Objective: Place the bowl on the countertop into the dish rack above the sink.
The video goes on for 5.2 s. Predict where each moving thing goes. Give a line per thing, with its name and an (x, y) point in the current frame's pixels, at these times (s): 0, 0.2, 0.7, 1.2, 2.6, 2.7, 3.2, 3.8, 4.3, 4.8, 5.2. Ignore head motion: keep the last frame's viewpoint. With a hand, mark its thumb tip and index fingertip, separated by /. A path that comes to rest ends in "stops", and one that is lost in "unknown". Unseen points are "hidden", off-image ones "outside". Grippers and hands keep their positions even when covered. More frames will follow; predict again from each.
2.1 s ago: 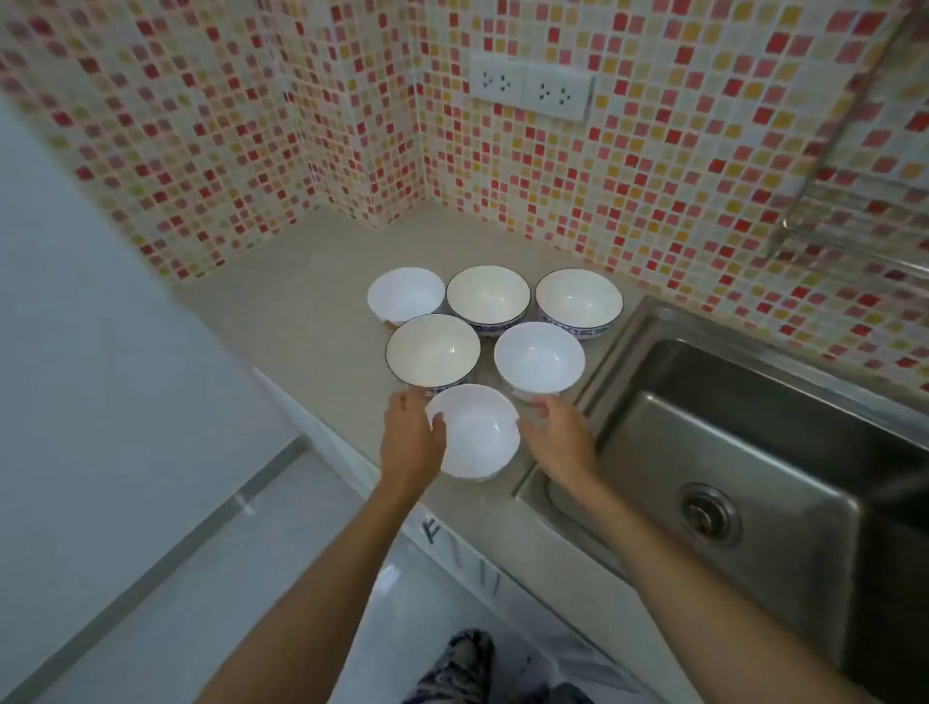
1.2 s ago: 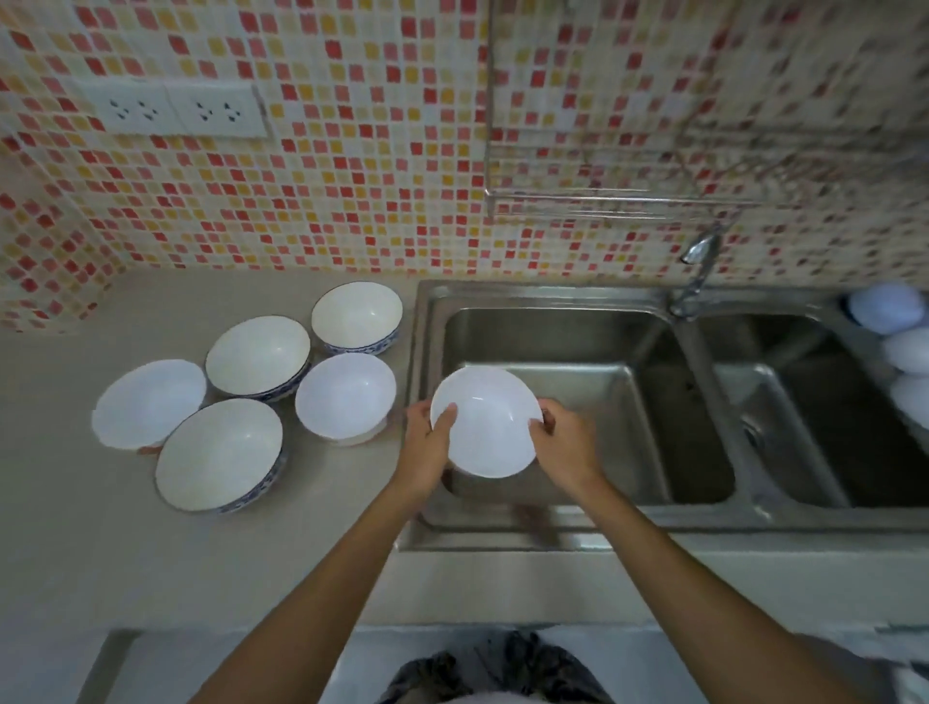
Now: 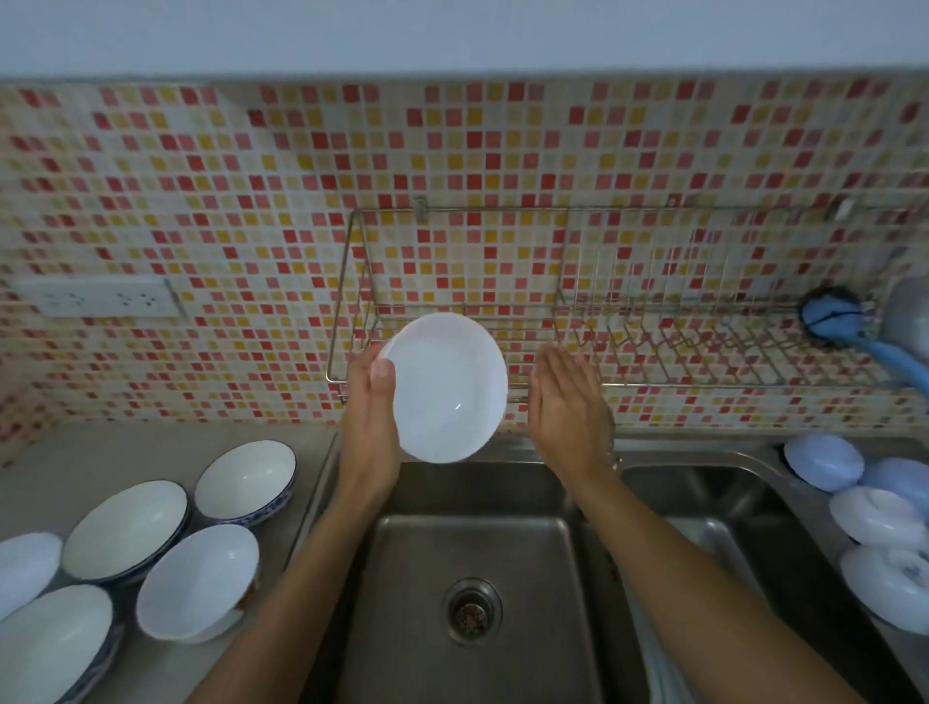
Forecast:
white bowl with colorful print: (443, 388) (467, 321) (497, 336) (495, 339) (517, 331) stops
white bowl with colorful print: (199, 584) (199, 584) (199, 584) (199, 584) (199, 584) (199, 584) (199, 584) (202, 581) (290, 550) (365, 472) (400, 407)
left hand: (384, 359)/(393, 345) (456, 294)/(434, 262) (512, 370)/(510, 304) (515, 366)/(517, 316) (490, 366)/(480, 350) (474, 391)/(465, 355) (223, 544)/(192, 510) (175, 590)/(150, 563) (248, 536)/(262, 527) (318, 436)/(333, 431) (329, 366)/(361, 378)
right hand: (534, 372)/(544, 357) (538, 371)/(546, 354) (537, 376)/(549, 351) (535, 376)/(547, 349) (530, 394)/(546, 360) (517, 417)/(539, 379) (298, 558)/(316, 518) (240, 592)/(258, 582) (330, 575)/(329, 561) (458, 449)/(447, 455) (499, 390)/(506, 367)

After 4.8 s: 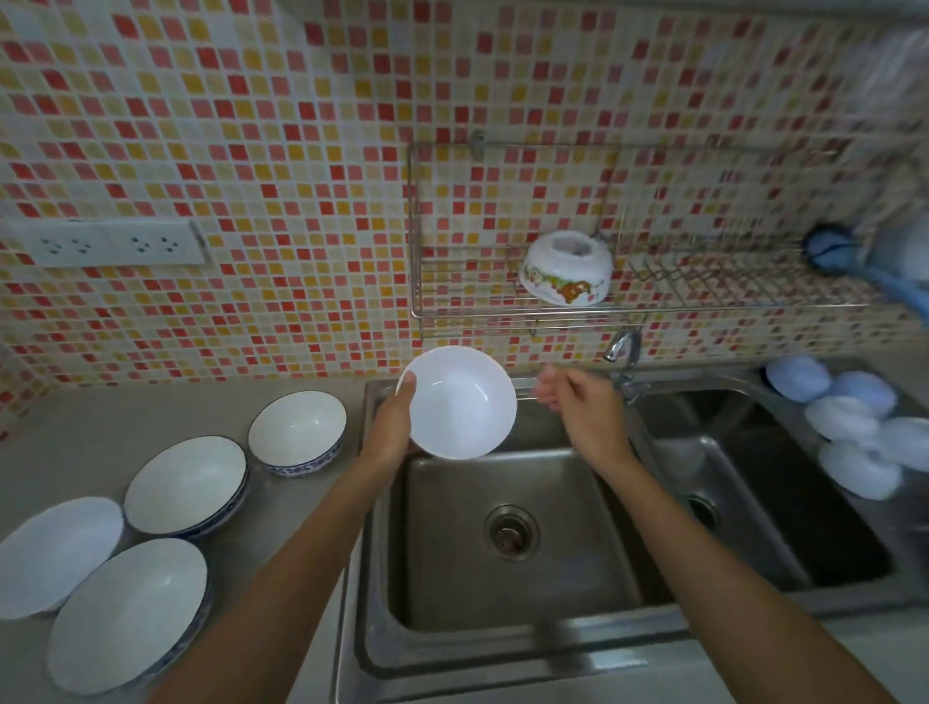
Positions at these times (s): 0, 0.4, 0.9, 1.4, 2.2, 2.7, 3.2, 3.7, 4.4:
white bowl with colorful print: (457, 402) (494, 338) (512, 247) (489, 269) (482, 282) (469, 273) stops
left hand: (414, 370)/(421, 366) (437, 298)/(456, 312) (522, 219)/(479, 188) (523, 301)/(500, 232) (519, 285)/(506, 260) (517, 294)/(490, 262) (516, 291)/(491, 260) (516, 313)/(489, 283) (123, 476)/(89, 452)
right hand: (552, 373)/(538, 381) (582, 319)/(584, 298) (585, 325)/(583, 299) (581, 332)/(582, 300) (584, 332)/(581, 300) (579, 335)/(578, 301) (560, 309)/(573, 280) (556, 313)/(576, 286) (211, 501)/(221, 480)

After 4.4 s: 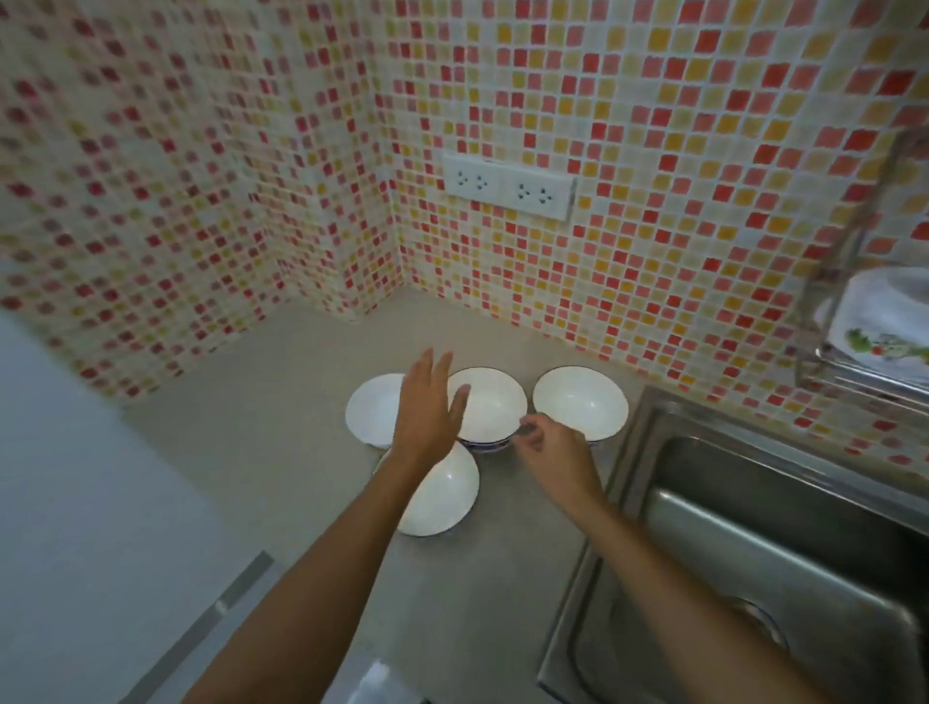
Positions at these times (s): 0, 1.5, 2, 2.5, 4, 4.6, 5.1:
white bowl with colorful print: (376, 409) (606, 410) (876, 526) outside outside stops
left hand: (465, 383)/(448, 351) (573, 356)/(571, 365) (850, 463)/(882, 479) outside outside outside outside
right hand: (512, 436)/(521, 421) (656, 426)/(661, 426) outside outside outside outside outside

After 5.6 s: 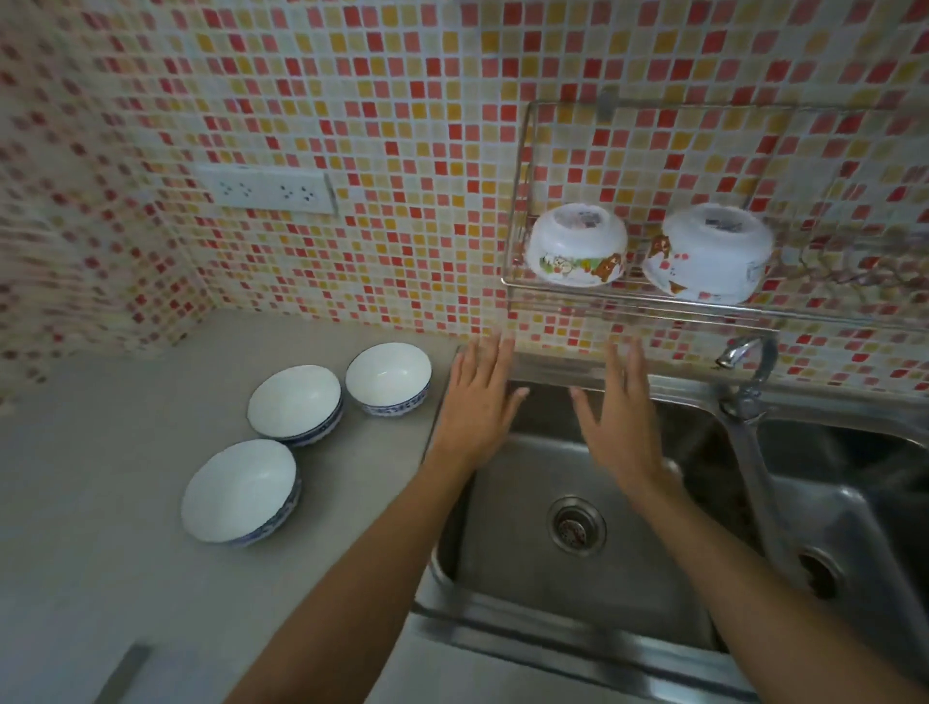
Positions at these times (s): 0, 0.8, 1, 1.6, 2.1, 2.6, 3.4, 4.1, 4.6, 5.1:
blue-patterned ceramic bowl: (241, 492) (246, 489) (251, 490) (411, 404) (540, 343) (602, 256) (641, 157) (593, 230) (590, 242) (590, 246)
left hand: (525, 386)/(506, 335) (206, 505)/(201, 500) (205, 506)/(214, 498) (364, 363)/(377, 369) (484, 295)/(504, 296) (541, 192)/(539, 200) (663, 174)/(649, 118) (618, 266)/(628, 218) (622, 275)/(635, 230) (612, 241)/(610, 209)
right hand: (570, 387)/(611, 337) (261, 484)/(295, 483) (296, 488)/(298, 491) (460, 425)/(459, 418) (619, 328)/(602, 362) (672, 285)/(680, 263) (669, 287)/(686, 264) (667, 289)/(683, 266) stops

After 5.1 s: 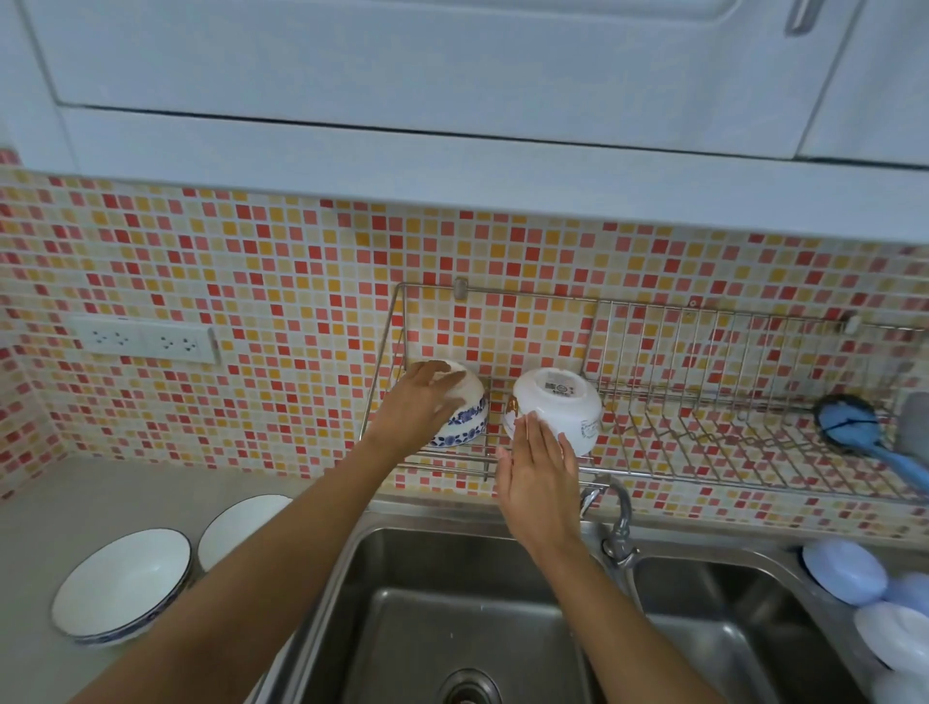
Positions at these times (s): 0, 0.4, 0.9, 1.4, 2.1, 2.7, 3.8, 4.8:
blue-patterned ceramic bowl: (239, 528) (239, 528) (239, 528) (239, 528) (239, 528) (273, 544) (434, 528) (557, 335)
left hand: (460, 404)/(459, 375) (431, 430)/(428, 407) (430, 451)/(423, 416) (347, 588)/(328, 537) (220, 527)/(210, 500) (245, 516)/(247, 520) (370, 482)/(395, 473) (562, 327)/(531, 287)
right hand: (506, 451)/(523, 431) (545, 444)/(566, 401) (546, 449)/(555, 419) (428, 555)/(454, 510) (254, 561)/(297, 547) (302, 575)/(312, 573) (554, 476)/(542, 486) (572, 472)/(579, 450)

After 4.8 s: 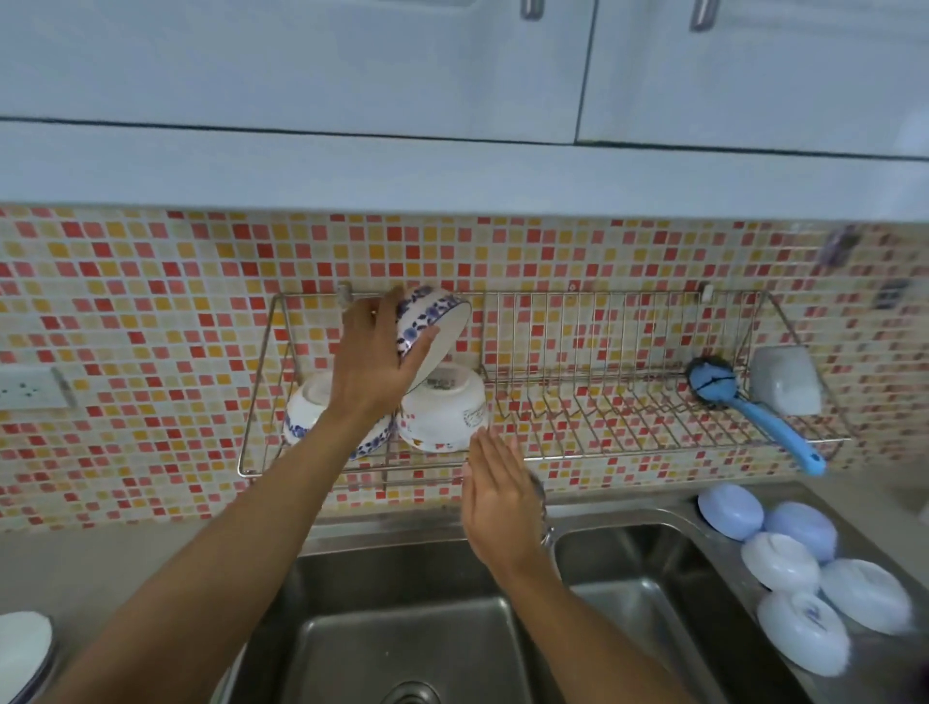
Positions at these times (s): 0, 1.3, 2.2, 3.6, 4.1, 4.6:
blue-patterned ceramic bowl: (430, 334) (447, 405) (436, 407) stops
blue-patterned ceramic bowl: (22, 658) (22, 658) (22, 658) (22, 680) (109, 640) (256, 618)
left hand: (433, 325)/(401, 287) (457, 446)/(452, 370) (344, 430)/(323, 390) outside outside (136, 602)/(186, 593)
right hand: (466, 468)/(475, 444) (468, 470)/(477, 442) (433, 443)/(457, 404) outside/(59, 688) (103, 684)/(129, 652) (255, 650)/(271, 654)

